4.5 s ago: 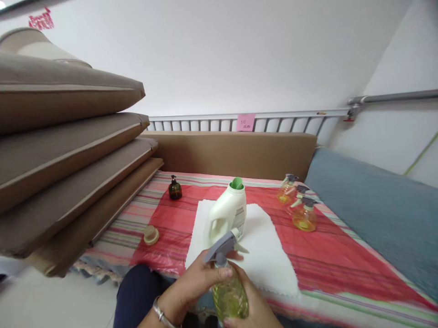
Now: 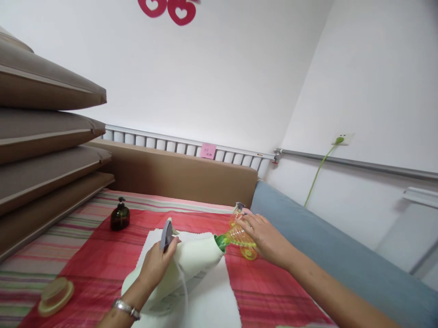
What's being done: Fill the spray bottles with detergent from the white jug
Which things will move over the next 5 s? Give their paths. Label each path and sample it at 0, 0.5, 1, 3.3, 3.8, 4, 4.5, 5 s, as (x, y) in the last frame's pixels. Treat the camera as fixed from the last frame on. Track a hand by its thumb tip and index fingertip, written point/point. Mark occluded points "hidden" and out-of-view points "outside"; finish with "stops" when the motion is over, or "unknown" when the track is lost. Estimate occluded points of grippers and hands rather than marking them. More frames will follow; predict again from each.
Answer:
white detergent jug: (181, 266) (180, 267) (179, 268) (174, 250) (176, 247) stops
ribbed yellow spray bottle: (241, 237) (240, 234) (235, 232) hidden hidden hidden outside outside
gray trigger spray head with tube: (167, 235) (167, 236) (166, 236) (136, 232) (143, 233) (128, 237) (80, 246) (108, 263)
right hand: (260, 240)/(236, 222) (257, 235)/(234, 222) (245, 233)/(228, 220) unknown

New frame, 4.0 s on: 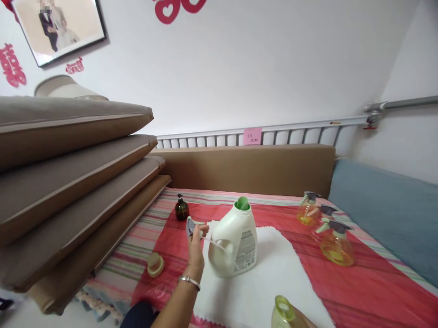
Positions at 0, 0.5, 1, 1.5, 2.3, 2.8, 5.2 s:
ribbed yellow spray bottle: hidden outside (242, 326) outside outside outside outside
gray trigger spray head with tube: (192, 228) (162, 234) (183, 249) (207, 275) (220, 263) (224, 262) (192, 255)
left hand: (198, 225)/(207, 228) (171, 235)/(184, 241) (194, 254)/(207, 263) (226, 289)/(235, 304) (230, 283)/(239, 296) (231, 282)/(240, 297) (201, 273)/(211, 280)

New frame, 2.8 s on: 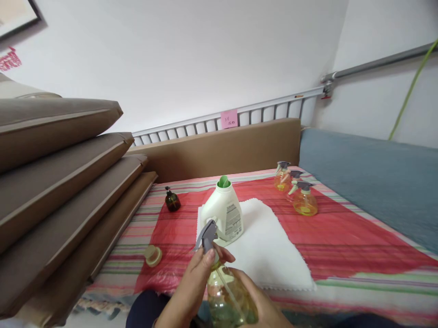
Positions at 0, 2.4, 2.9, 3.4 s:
ribbed yellow spray bottle: (229, 297) (218, 289) stops
gray trigger spray head with tube: (208, 235) (179, 236) stops
left hand: (215, 249)/(224, 259) (189, 249)/(199, 253) stops

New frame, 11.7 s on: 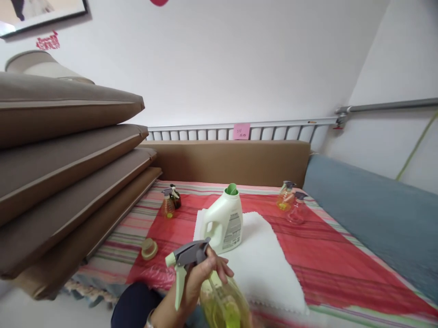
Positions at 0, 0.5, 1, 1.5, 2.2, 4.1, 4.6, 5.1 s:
smooth yellow spray bottle: (226, 303) (227, 303) (228, 307) (231, 308) (234, 309) hidden hidden (298, 261)
gray and pale green trigger spray head with tube: (188, 257) (187, 254) (182, 253) (169, 249) (153, 244) (190, 220) (194, 217) (188, 217)
left hand: (215, 254)/(221, 273) (213, 253)/(217, 269) (209, 251)/(213, 267) (198, 239)/(200, 254) (181, 227)/(185, 244) (198, 213)/(206, 213) (204, 210)/(209, 209) (197, 211)/(205, 210)

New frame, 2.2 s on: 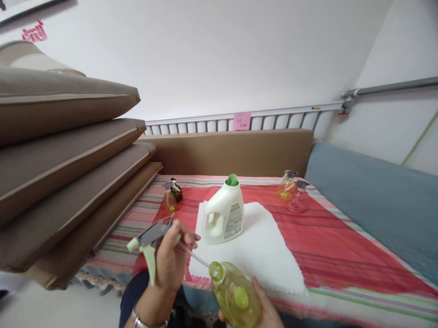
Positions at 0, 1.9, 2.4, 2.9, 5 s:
white detergent jug: (225, 212) (226, 214) (227, 212) (224, 219) (247, 220)
smooth yellow spray bottle: (235, 294) hidden hidden (298, 248) (320, 198)
gray and pale green trigger spray head with tube: (153, 237) (191, 212) (195, 210) (189, 209) (222, 200)
left hand: (180, 219)/(185, 236) (198, 205)/(207, 204) (205, 202)/(210, 201) (198, 203)/(206, 202) (232, 195)/(235, 196)

